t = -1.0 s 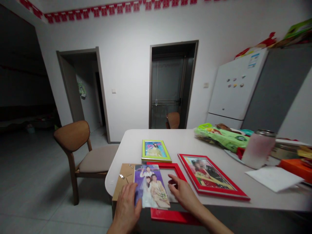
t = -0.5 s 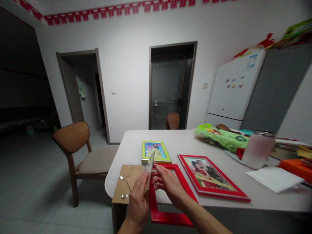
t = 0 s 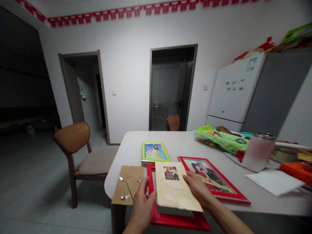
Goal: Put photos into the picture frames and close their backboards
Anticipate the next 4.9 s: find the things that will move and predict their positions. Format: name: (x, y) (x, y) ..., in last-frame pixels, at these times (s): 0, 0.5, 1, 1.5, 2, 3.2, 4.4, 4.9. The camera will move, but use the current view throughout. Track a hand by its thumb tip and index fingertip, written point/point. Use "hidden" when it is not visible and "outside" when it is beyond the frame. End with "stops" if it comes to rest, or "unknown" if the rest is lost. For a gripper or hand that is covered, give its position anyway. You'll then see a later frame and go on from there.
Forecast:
purple wedding photo with cream back: (175, 186) (170, 189) (169, 192) (171, 191) hidden hidden hidden hidden
brown backboard of red frame: (129, 184) (129, 184) (131, 185) (132, 182) (171, 194) (166, 191) stops
left hand: (156, 192)/(151, 177) (163, 220)/(159, 196) (136, 216)/(137, 188) (122, 203)/(127, 183) (173, 225)/(167, 197) (172, 231)/(163, 198) (172, 233)/(161, 195) (171, 233)/(165, 197)
right hand: (181, 176)/(175, 171) (175, 177)/(172, 175) (162, 181)/(162, 178) (140, 199)/(137, 181) (191, 208)/(179, 194) (175, 186)/(177, 190) (158, 170)/(159, 172) (155, 183)/(153, 187)

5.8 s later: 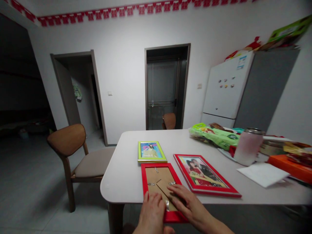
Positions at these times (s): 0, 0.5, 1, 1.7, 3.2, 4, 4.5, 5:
red picture frame: (163, 190) (176, 179) (196, 163) hidden (202, 171) stops
purple wedding photo with cream back: hidden hidden (196, 163) hidden (202, 170) stops
brown backboard of red frame: (162, 186) (175, 177) hidden hidden hidden hidden hidden hidden
green picture frame: (151, 151) (151, 151) (151, 151) (151, 151) (163, 194) stops
left hand: (170, 232)/(166, 205) (176, 209)/(174, 198) (189, 171)/(174, 158) (171, 178)/(164, 168) (181, 222)/(189, 212) (163, 231)/(159, 200) (162, 233)/(159, 201) outside/(160, 203)

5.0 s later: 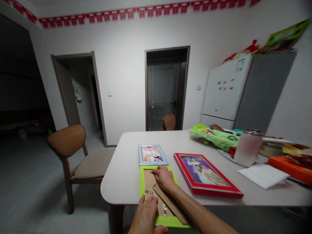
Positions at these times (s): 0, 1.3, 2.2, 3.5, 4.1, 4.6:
green picture frame: (162, 195) (161, 192) (165, 195) (165, 189) (163, 193) (163, 192)
blue photo of woman in gown with cream back: (153, 151) (153, 151) (153, 151) (148, 179) (141, 190) (141, 188)
brown backboard of green frame: (160, 193) (160, 193) (137, 180) (114, 187) stops
left hand: outside/(162, 204) (164, 231)/(161, 210) (127, 179)/(124, 174) (146, 188)/(149, 173) (127, 199)/(127, 191) (131, 203)/(130, 192)
right hand: (155, 172)/(153, 173) (165, 203)/(159, 196) (165, 181)/(163, 172) (175, 181)/(174, 166) (177, 188)/(171, 179) (176, 188)/(171, 179)

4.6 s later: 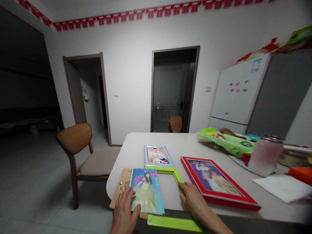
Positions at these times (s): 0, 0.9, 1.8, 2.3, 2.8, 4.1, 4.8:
blue photo of woman in gown with cream back: (147, 190) (146, 190) (177, 190) (169, 192) (168, 192) hidden hidden
brown backboard of green frame: (124, 187) (124, 187) (124, 187) (124, 187) (133, 189) (166, 192) (166, 193)
left hand: (136, 204)/(135, 194) (148, 218)/(148, 196) (162, 216)/(158, 193) (166, 231)/(163, 201) (128, 218)/(132, 192) (164, 215)/(167, 200) (172, 231)/(165, 210)
right hand: (184, 193)/(178, 183) (156, 190)/(151, 186) (182, 179)/(175, 177) (174, 180)/(174, 180) (155, 190)/(153, 185) (183, 215)/(175, 199) (178, 190)/(177, 190)

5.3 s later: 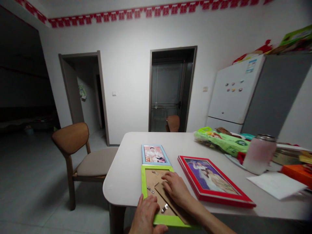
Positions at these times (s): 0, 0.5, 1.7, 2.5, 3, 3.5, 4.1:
green picture frame: (165, 194) (162, 193) (164, 194) (165, 193) (177, 179) (208, 165) (209, 172)
blue photo of woman in gown with cream back: hidden hidden hidden hidden hidden (207, 164) (208, 171)
brown backboard of green frame: (162, 192) (162, 192) (162, 192) (163, 188) (171, 174) hidden hidden
left hand: (167, 233)/(161, 211) outside/(160, 204) (165, 230)/(160, 203) (168, 233)/(164, 207) (176, 200)/(174, 195) (191, 176)/(179, 164) (187, 185)/(182, 175)
right hand: (165, 181)/(161, 179) (154, 169)/(157, 172) (153, 187)/(150, 189) (176, 205)/(168, 194) (170, 187)/(160, 188) unknown

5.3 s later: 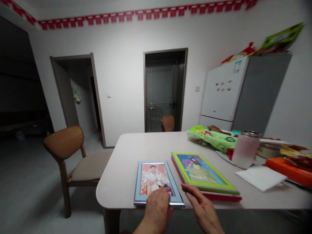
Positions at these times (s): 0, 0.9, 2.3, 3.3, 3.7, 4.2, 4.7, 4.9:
light blue picture frame: (156, 183) (152, 185) (151, 186) (150, 189) (151, 188) (149, 187) (149, 184) (149, 184)
brown backboard of blue frame: hidden (152, 184) (154, 186) (154, 186) (154, 186) (153, 185) (136, 181) (121, 188)
left hand: (169, 206)/(174, 192) (139, 211)/(135, 194) (147, 214)/(147, 202) (148, 215)/(147, 199) (147, 214)/(148, 201) (147, 216)/(148, 204) (127, 184)/(127, 177) (110, 187)/(111, 183)
right hand: (186, 191)/(181, 184) (163, 213)/(158, 193) (142, 181)/(141, 183) unknown

